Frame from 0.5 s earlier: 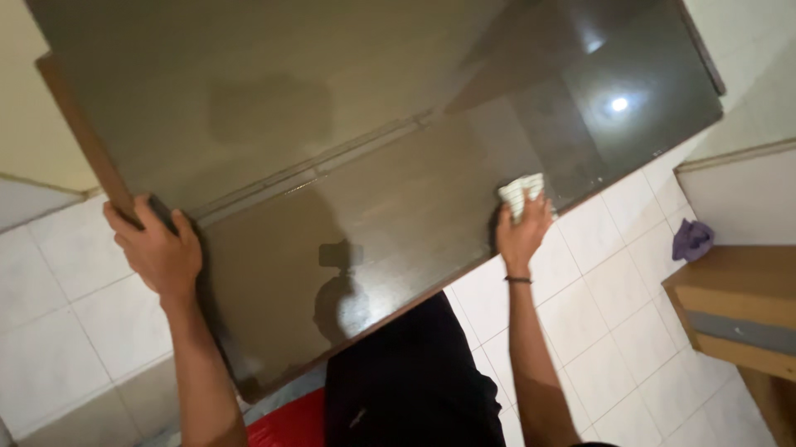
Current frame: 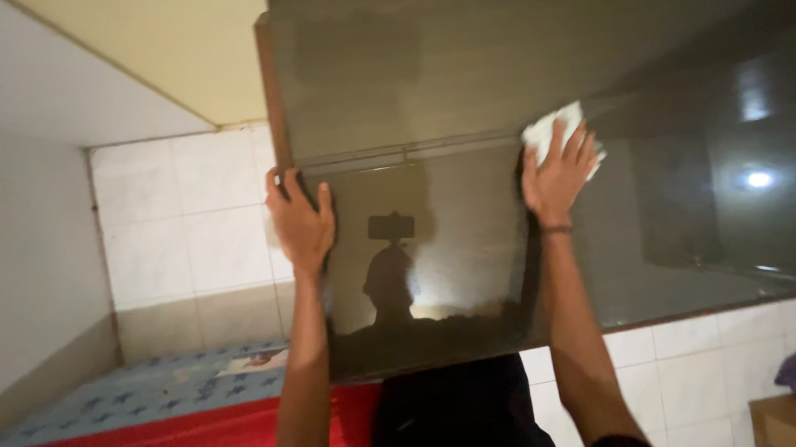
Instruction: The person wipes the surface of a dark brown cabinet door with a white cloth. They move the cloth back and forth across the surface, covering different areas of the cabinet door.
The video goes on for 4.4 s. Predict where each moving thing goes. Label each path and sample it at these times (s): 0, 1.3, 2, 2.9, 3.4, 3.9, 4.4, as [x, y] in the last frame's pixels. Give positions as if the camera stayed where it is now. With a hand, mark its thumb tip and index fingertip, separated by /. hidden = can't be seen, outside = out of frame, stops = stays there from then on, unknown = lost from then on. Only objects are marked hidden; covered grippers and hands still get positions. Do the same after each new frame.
white checked cloth: [561, 137] [660, 228] [477, 299] [468, 238] [432, 54] outside [481, 125]
left hand: [325, 187]/[294, 172] [306, 191]/[287, 170] [317, 190]/[299, 167] [334, 170]/[314, 144] [338, 166]/[320, 140] [317, 180]/[296, 155] [354, 153]/[334, 129]
right hand: [529, 146]/[560, 120] [635, 237]/[660, 215] [463, 327]/[458, 294] [454, 260]/[453, 225] [424, 78]/[416, 45] outside [479, 146]/[468, 119]

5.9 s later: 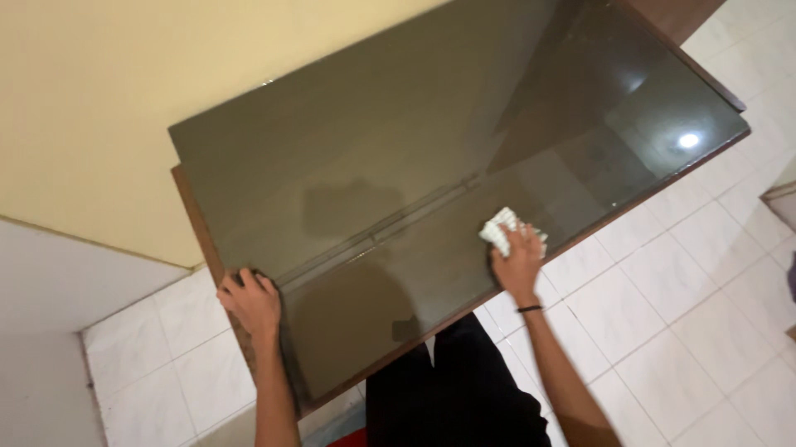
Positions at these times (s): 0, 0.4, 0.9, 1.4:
white checked cloth: [510, 232] [465, 274] [529, 236] [562, 249]
left hand: [260, 276]/[248, 270] [263, 281]/[253, 276] [362, 302]/[352, 289] [501, 267]/[498, 245]
right hand: [496, 250]/[502, 223] [460, 295]/[452, 269] [516, 252]/[522, 225] [566, 268]/[553, 244]

